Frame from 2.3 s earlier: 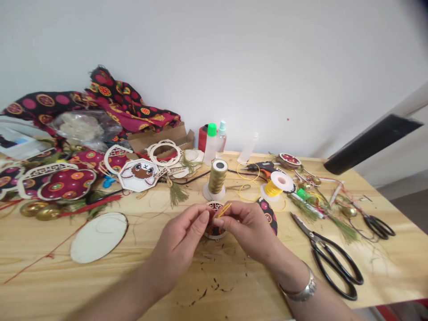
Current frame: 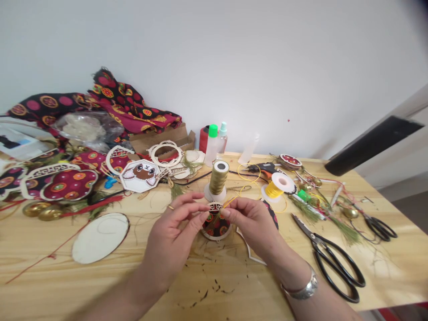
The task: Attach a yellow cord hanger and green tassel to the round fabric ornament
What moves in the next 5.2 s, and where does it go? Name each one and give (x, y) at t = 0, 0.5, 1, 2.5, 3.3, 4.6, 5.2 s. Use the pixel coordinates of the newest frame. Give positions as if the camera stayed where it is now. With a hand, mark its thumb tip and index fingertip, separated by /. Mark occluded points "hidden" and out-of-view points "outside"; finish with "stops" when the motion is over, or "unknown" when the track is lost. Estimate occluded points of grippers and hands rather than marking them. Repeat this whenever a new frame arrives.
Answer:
green tassel with yellow cord loop: (220, 215) (218, 216) (218, 216) (211, 219) (211, 225) (213, 221) (217, 219)
left hand: (206, 213)/(211, 211) (210, 217)/(219, 216) (208, 216)/(213, 220) (208, 214)/(210, 221) (217, 219)/(223, 225) (215, 216)/(223, 227) (216, 221)/(224, 236)
right hand: (219, 211)/(224, 218) (218, 212)/(222, 218) (218, 214)/(220, 219) (221, 213)/(219, 218) (217, 215)/(217, 222) (214, 219)/(217, 223) (218, 212)/(219, 224)

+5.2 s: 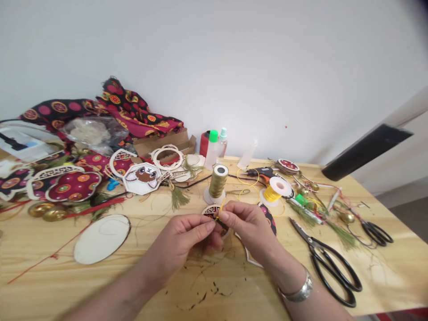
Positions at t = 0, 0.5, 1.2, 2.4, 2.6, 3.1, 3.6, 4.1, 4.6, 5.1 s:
green tassel with yellow cord loop: (217, 221) (218, 222) (220, 222) (215, 225) (214, 226) (217, 225) (224, 220) (232, 215) (274, 314) (246, 259)
left hand: (216, 223)/(223, 238) (215, 222)/(224, 234) (226, 234)/(228, 229) (215, 227)/(221, 238) (213, 224)/(221, 226) (217, 228)/(220, 238) (219, 233)/(221, 246) (220, 232)/(220, 249) (207, 220)/(202, 210) (207, 210)/(198, 205)
right hand: (217, 214)/(218, 226) (223, 209)/(223, 218) (215, 223)/(217, 232) (220, 209)/(223, 219) (221, 209)/(223, 218) (223, 209)/(225, 219) (239, 193)/(243, 204) (255, 188)/(255, 198) outside/(281, 313) (238, 218)/(237, 224)

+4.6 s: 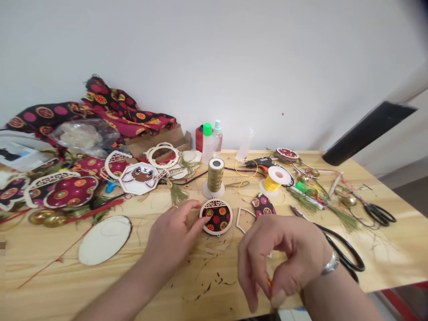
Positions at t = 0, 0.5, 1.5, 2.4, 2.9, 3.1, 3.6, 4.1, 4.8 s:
green tassel with yellow cord loop: (273, 301) (248, 249) (247, 253) (252, 222) (239, 215) (227, 221) (229, 215) (228, 213) (222, 217)
round fabric ornament with wooden frame: (216, 217) (216, 217) (217, 230) (207, 205) (208, 216) (207, 232) (202, 231) (197, 224) (198, 222)
left hand: (207, 214)/(201, 206) (205, 205)/(197, 201) (208, 211)/(210, 213) (193, 199)/(193, 194) (202, 206)/(204, 197) (215, 226)/(212, 197) (211, 218)/(214, 216) (204, 210)/(203, 208) (204, 218)/(208, 214)
right hand: (271, 309)/(281, 300) (238, 210)/(237, 217) (231, 214)/(231, 221) (232, 190)/(234, 201) (220, 213)/(226, 215) (219, 229)/(223, 231) (219, 227)/(214, 213) (218, 209)/(225, 220) (212, 213)/(220, 225)

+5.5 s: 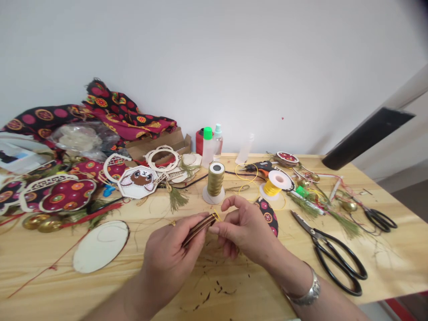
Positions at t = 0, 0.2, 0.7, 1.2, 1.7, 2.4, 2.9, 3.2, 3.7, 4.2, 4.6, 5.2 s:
green tassel with yellow cord loop: (221, 226) (220, 224) (221, 222) (216, 223) (208, 228) (220, 222) stops
round fabric ornament with wooden frame: (199, 229) (199, 230) (205, 253) (207, 251) stops
gold bell with pink cord and tassel: (312, 197) (312, 197) (312, 197) (312, 197) (312, 197) (314, 183) (315, 174) (336, 138) (351, 131) (180, 303) outside outside
left hand: (202, 226)/(207, 218) (203, 226)/(207, 219) (214, 233)/(222, 231) (210, 231)/(215, 222) (188, 215)/(196, 207) (189, 215)/(195, 205) (190, 219)/(196, 207) (190, 218)/(198, 207) (193, 225)/(202, 205) (190, 276)/(208, 272) (173, 304)/outside outside
right hand: (208, 226)/(223, 213) (208, 228)/(223, 210) (216, 216)/(216, 208) (212, 227)/(212, 217) (213, 235)/(204, 230) (276, 188)/(271, 196) (315, 169)/(317, 176) (349, 130)/(346, 143) (399, 117)/(381, 138) (193, 258)/(207, 271) (204, 280)/(222, 285) (218, 272)/(232, 281)

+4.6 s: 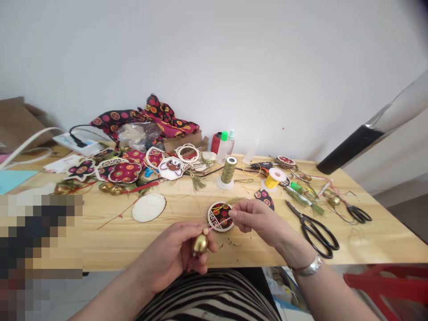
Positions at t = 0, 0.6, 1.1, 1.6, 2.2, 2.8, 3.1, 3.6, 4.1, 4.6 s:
green tassel with yellow cord loop: (231, 204) (231, 204) (231, 204) (231, 204) (231, 204) (231, 204) (229, 198) (230, 196) (225, 199) (233, 190)
round fabric ornament with wooden frame: (221, 217) (221, 217) (221, 217) (221, 215) (223, 212) (226, 210) stops
gold bell with pink cord and tassel: (201, 243) (204, 251) (194, 230) (190, 224) (195, 221) (199, 227) (197, 222) (201, 221) (202, 213) (211, 206)
left hand: (208, 228)/(213, 237) (220, 246)/(225, 249) (210, 220)/(208, 227) (197, 214)/(199, 209) (199, 213)/(202, 209) (209, 216)/(207, 218) (206, 214)/(206, 213) (204, 211)/(204, 209) (197, 204)/(201, 202) (203, 197)/(204, 195)
right hand: (228, 213)/(236, 223) (233, 217)/(241, 228) (236, 207)/(242, 220) (228, 228)/(227, 227) (230, 226)/(229, 222) (232, 218)/(231, 200) (235, 198)/(227, 197) (235, 194)/(230, 194) (228, 196)/(225, 199) (209, 232)/(205, 222)

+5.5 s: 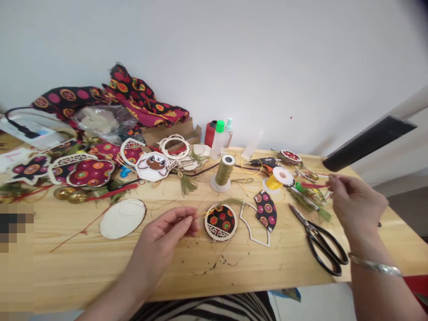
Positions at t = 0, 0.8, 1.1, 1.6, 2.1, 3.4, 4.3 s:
green tassel with yellow cord loop: (229, 202) (219, 205) (220, 217) (216, 222) (224, 229) (230, 220) (234, 217)
left hand: (196, 218)/(198, 212) (195, 226)/(191, 215) (212, 217)/(210, 204) (215, 212)/(218, 213) (230, 232)/(232, 238) (227, 228)/(233, 231) (219, 214)/(226, 209)
right hand: (332, 177)/(327, 177) (222, 205)/(218, 210) (218, 212)/(218, 216) (221, 222)/(219, 230) (221, 214)/(223, 221) (229, 209)/(231, 222) (233, 207)/(239, 221)

